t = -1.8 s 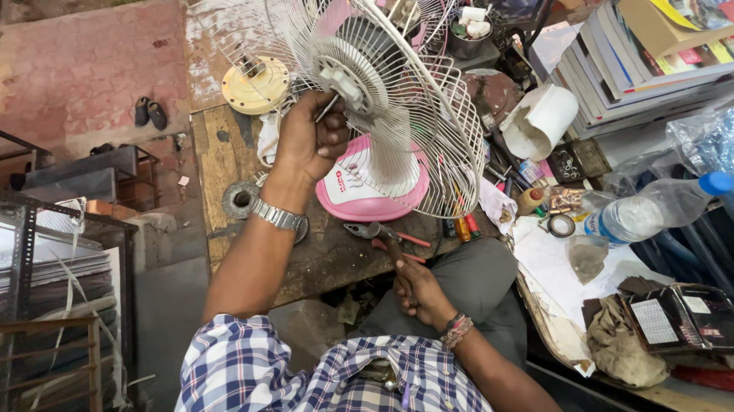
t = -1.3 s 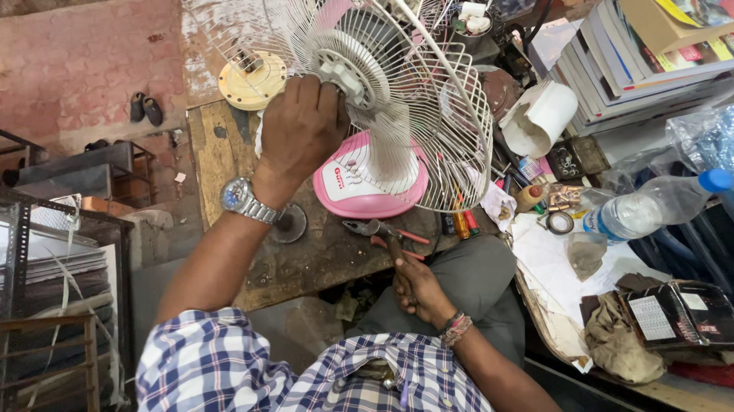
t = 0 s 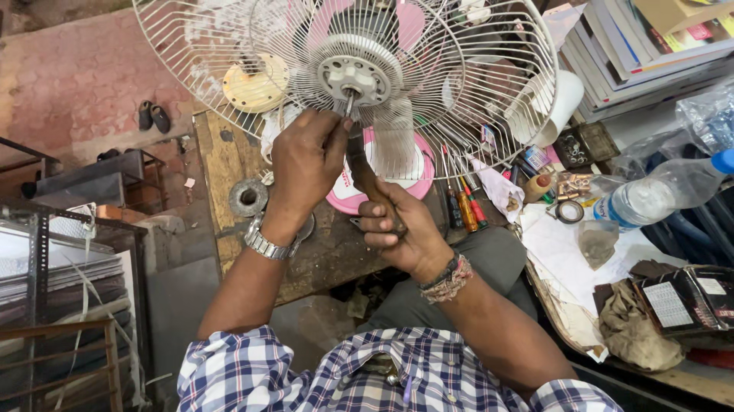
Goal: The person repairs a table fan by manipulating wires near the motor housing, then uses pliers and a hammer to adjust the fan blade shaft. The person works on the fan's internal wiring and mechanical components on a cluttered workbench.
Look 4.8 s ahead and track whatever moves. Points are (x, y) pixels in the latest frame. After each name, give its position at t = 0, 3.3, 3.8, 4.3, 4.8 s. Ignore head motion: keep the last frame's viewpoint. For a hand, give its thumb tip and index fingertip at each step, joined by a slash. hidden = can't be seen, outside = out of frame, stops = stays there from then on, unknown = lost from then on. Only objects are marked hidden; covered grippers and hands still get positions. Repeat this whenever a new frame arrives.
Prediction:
wooden-handled hammer: (367, 181) (356, 219) (404, 245) (402, 249) (457, 231)
right hand: (381, 180)/(368, 185) (372, 224)/(366, 237) (412, 256)/(411, 267) (409, 259)/(407, 266) (443, 247)/(458, 223)

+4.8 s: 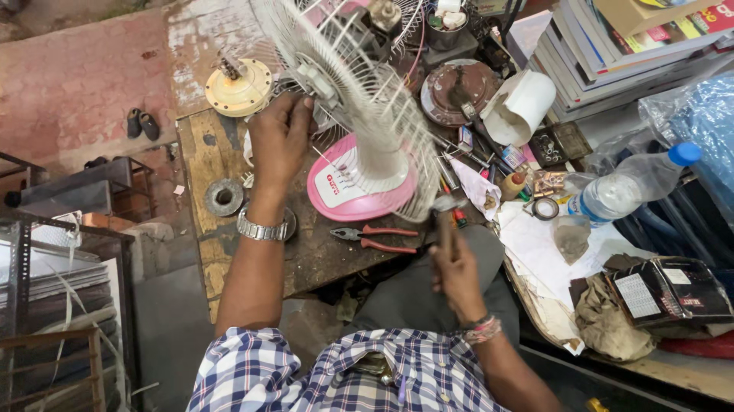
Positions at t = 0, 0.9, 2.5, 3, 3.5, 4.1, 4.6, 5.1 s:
wooden-handled hammer: (446, 229) (457, 98) hidden (442, 79) (473, 69) (465, 186) (438, 211) (451, 194)
left hand: (307, 97)/(309, 108) (299, 88)/(309, 106) (313, 98)/(312, 83) (310, 90)/(312, 105) (315, 103)/(307, 80) (314, 96)/(306, 105) (316, 113)/(306, 103) (300, 89)/(305, 105)
right hand: (433, 245)/(447, 220) (458, 137)/(475, 94) (442, 15)/(462, 34) (445, 114)/(468, 66) (446, 113)/(481, 61) (456, 203)/(474, 180) (434, 233)/(448, 210) (437, 216)/(454, 194)

